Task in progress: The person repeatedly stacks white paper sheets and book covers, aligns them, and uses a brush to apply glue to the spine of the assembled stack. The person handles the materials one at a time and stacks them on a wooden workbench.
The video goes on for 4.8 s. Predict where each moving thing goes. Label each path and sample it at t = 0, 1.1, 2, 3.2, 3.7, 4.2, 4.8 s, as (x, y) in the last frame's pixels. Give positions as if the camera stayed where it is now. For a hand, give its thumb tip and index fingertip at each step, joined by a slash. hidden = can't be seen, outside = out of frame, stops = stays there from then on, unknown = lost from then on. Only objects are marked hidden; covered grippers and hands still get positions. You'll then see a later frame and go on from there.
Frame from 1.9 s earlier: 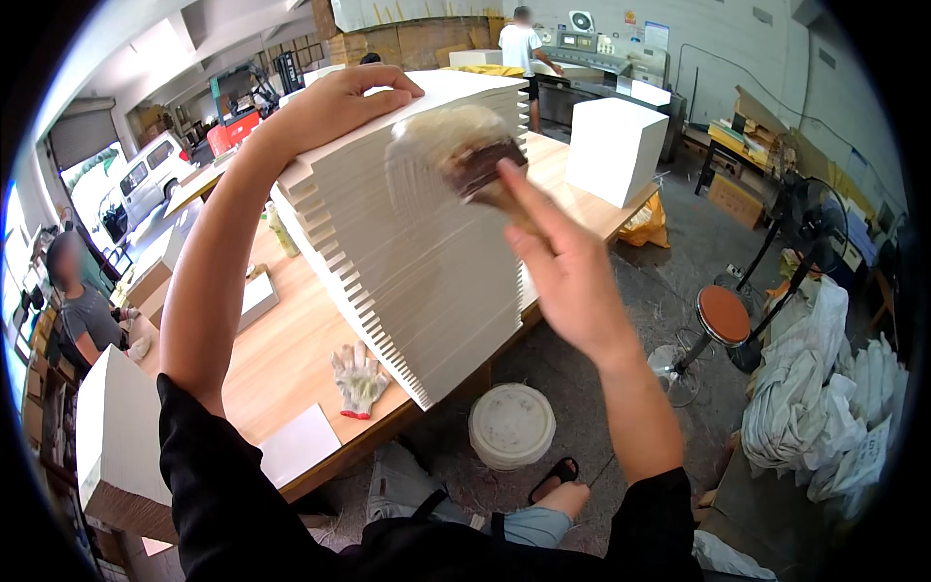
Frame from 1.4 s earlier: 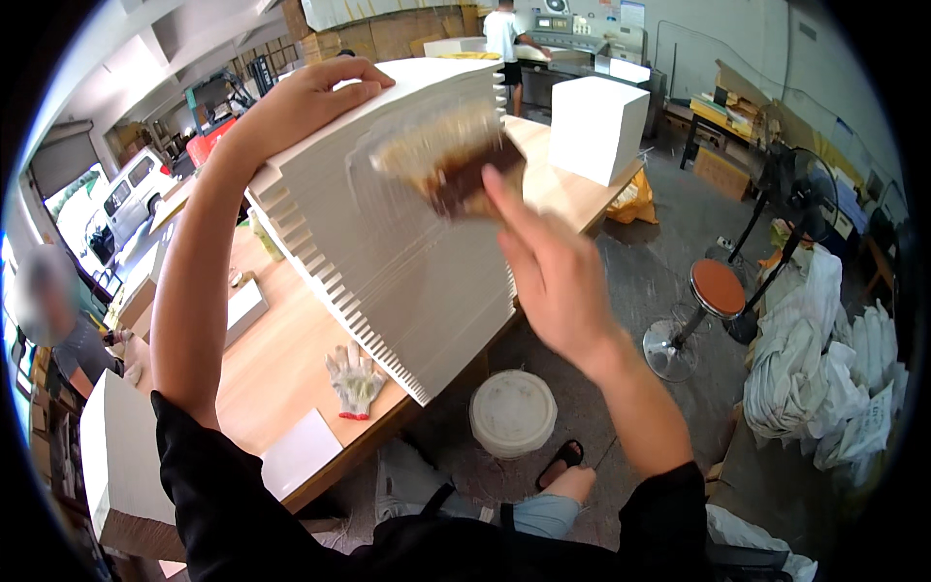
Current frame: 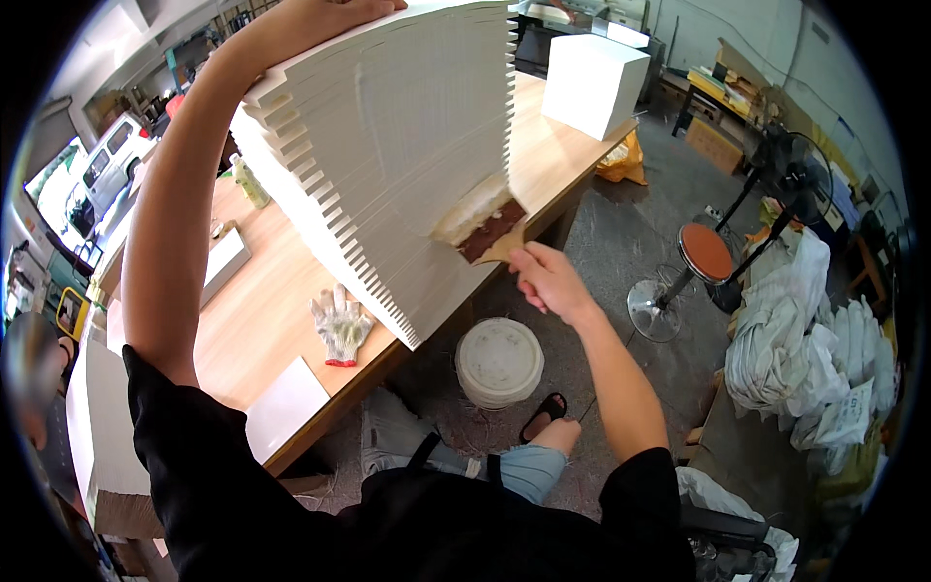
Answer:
wide glue brush with wooden handle: (492, 233) (488, 187) (423, 196) (361, 138) (366, 195) (407, 105) (549, 33)
left hand: (384, 9)/(395, 14) (371, 7)/(377, 5) (366, 11)/(375, 13) (370, 29)/(395, 10) (370, 20)/(397, 7) (369, 20)/(386, 22) (362, 23)/(384, 24)
right hand: (514, 249)/(519, 271) (491, 246)/(495, 205) (433, 274)/(445, 215) (346, 268)/(347, 168) (405, 292)/(408, 173) (431, 116)/(482, 117) (555, 43)/(593, 62)

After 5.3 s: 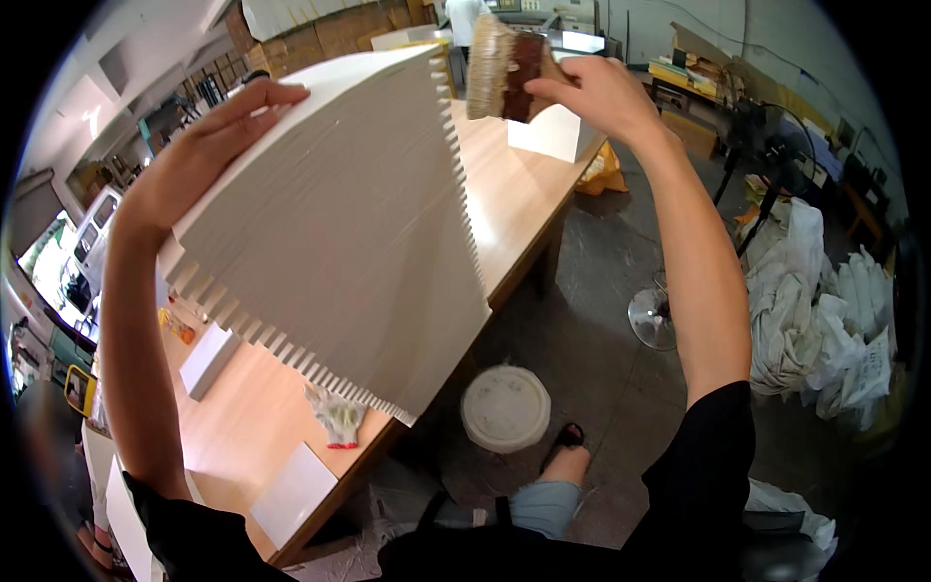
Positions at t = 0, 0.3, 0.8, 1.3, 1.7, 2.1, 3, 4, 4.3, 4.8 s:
wide glue brush with wooden handle: (524, 77) (431, 233) (457, 242) (522, 236) (456, 280) (478, 269) (447, 304) (380, 222) (497, 394) (493, 418)
left hand: (266, 110)/(305, 108) (266, 112)/(295, 105) (264, 125)/(300, 120) (272, 107)/(301, 98) (271, 109)/(304, 99) (267, 110)/(297, 103) (263, 97)/(287, 88) (248, 97)/(276, 92) (112, 240)/(124, 216) (238, 509)/(237, 501)
right hand: (527, 89)/(565, 99) (461, 252)/(482, 236) (476, 257)/(513, 248) (527, 281)/(531, 250) (480, 300)/(494, 314) (491, 298)/(508, 311) (473, 330)/(441, 366) (380, 251)/(389, 322) (494, 418)/(496, 431) (536, 430)/(543, 434)

